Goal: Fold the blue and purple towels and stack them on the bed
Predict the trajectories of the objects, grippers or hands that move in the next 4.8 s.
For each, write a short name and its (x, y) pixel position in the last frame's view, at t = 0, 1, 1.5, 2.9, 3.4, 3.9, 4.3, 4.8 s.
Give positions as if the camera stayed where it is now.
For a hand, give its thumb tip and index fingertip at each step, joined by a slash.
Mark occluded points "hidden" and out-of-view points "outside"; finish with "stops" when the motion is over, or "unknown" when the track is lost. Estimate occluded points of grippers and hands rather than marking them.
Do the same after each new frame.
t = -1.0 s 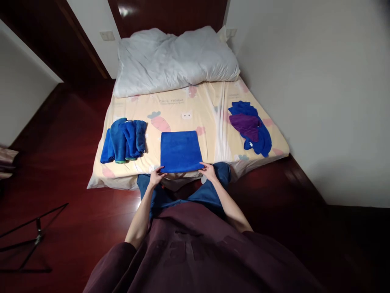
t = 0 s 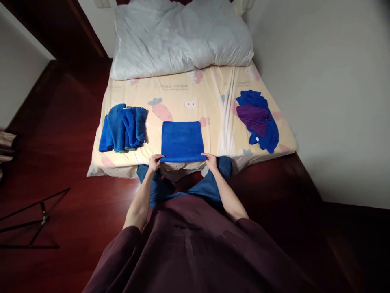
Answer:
left hand: (162, 159)/(164, 158) (162, 154)/(161, 156) (162, 153)/(161, 155) (165, 156)/(170, 150) (160, 163)/(167, 156) (161, 152)/(161, 153) (162, 151)/(161, 152) (162, 154)/(160, 148)
right hand: (205, 160)/(201, 155) (203, 152)/(203, 153) (203, 151)/(203, 153) (198, 155)/(194, 151) (204, 159)/(199, 153) (203, 149)/(203, 150) (202, 147)/(202, 149) (203, 151)/(205, 144)

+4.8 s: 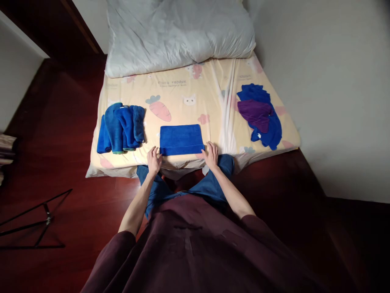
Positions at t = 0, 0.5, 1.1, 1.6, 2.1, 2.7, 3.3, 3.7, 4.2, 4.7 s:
left hand: (161, 154)/(159, 147) (170, 156)/(172, 148) (166, 154)/(171, 147) (160, 159)/(162, 152) (160, 151)/(159, 152) (159, 152)/(158, 150) (175, 158)/(178, 148) (170, 151)/(176, 143) (162, 157)/(169, 150) (161, 147)/(160, 144)
right hand: (203, 150)/(205, 143) (197, 154)/(193, 147) (197, 152)/(193, 146) (201, 153)/(199, 147) (201, 147)/(202, 149) (202, 146)/(202, 142) (195, 154)/(189, 147) (196, 151)/(189, 142) (202, 152)/(195, 147) (200, 143)/(200, 143)

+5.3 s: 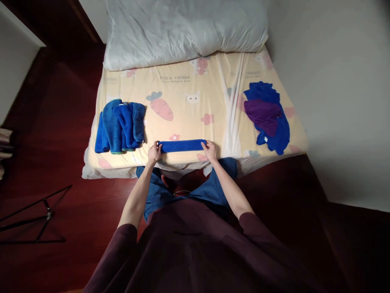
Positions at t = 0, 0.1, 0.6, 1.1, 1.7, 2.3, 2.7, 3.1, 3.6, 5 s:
blue towel: (182, 146) (182, 146) (182, 146) (181, 145) (182, 145) (159, 129) (143, 134) (140, 135) (139, 130) (141, 115)
left hand: (161, 145)/(160, 142) (161, 144)/(160, 142) (175, 155)/(177, 146) (171, 154)/(171, 151) (168, 144)/(165, 148) (146, 123)/(143, 119) (134, 126)/(131, 118) (128, 129)/(127, 123) (124, 129)/(111, 118) (146, 130)/(148, 122)
right hand: (202, 142)/(203, 144) (202, 142)/(203, 143) (193, 151)/(190, 143) (196, 143)/(192, 140) (197, 148)/(194, 142) (174, 146)/(171, 140) (148, 148)/(148, 141) (146, 145)/(146, 141) (149, 146)/(151, 131) (229, 159)/(227, 155)

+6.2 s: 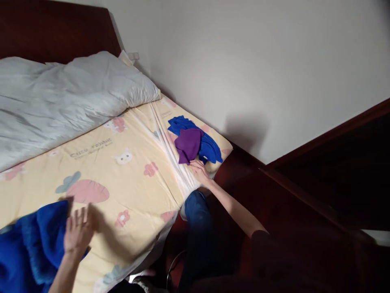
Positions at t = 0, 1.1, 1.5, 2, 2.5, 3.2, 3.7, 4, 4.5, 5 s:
purple towel: (188, 145) (168, 228) (169, 272) outside outside (143, 211) (168, 241) (176, 241) (135, 168) (149, 189)
right hand: (192, 167)/(186, 167) (181, 229)/(174, 232) (212, 213)/(205, 211) (210, 204)/(202, 201) (219, 190)/(213, 188) (218, 141)/(219, 141) (243, 157)/(244, 154) (226, 148)/(227, 147) (206, 120)/(203, 118) (204, 165)/(203, 167)

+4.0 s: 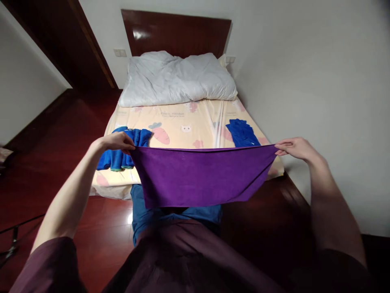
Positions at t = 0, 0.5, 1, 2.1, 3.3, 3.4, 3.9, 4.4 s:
purple towel: (201, 175) (202, 124) (195, 148) (193, 155) stops
left hand: (138, 149)/(135, 151) (139, 113)/(141, 112) (146, 164)/(150, 162) (183, 160)/(183, 153) (164, 160)/(160, 153) (165, 160)/(160, 153) (190, 153)/(190, 147) (173, 143)/(168, 139)
right hand: (274, 146)/(275, 145) (268, 116)/(267, 114) (243, 159)/(241, 159) (193, 158)/(193, 152) (228, 160)/(233, 155) (228, 159)/(232, 155) (191, 151)/(189, 145) (206, 144)/(208, 139)

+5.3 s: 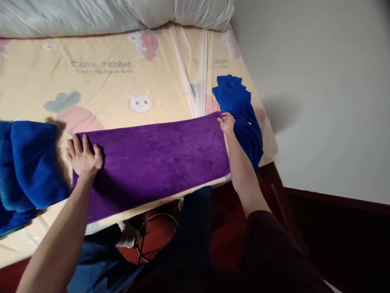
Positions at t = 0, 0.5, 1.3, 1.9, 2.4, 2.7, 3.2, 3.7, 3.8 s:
left hand: (98, 145)/(85, 135) (99, 146)/(85, 135) (105, 147)/(95, 135) (109, 165)/(102, 151) (83, 189)/(71, 175) (91, 221)/(78, 206) (91, 257)/(91, 241) (93, 260)/(98, 247) (93, 261)/(98, 247)
right hand: (217, 116)/(219, 115) (198, 135)/(197, 124) (203, 125)/(208, 117) (205, 145)/(210, 132) (215, 155)/(218, 143) (215, 169)/(219, 157) (212, 202)/(212, 190) (168, 225)/(168, 207) (167, 219)/(168, 202)

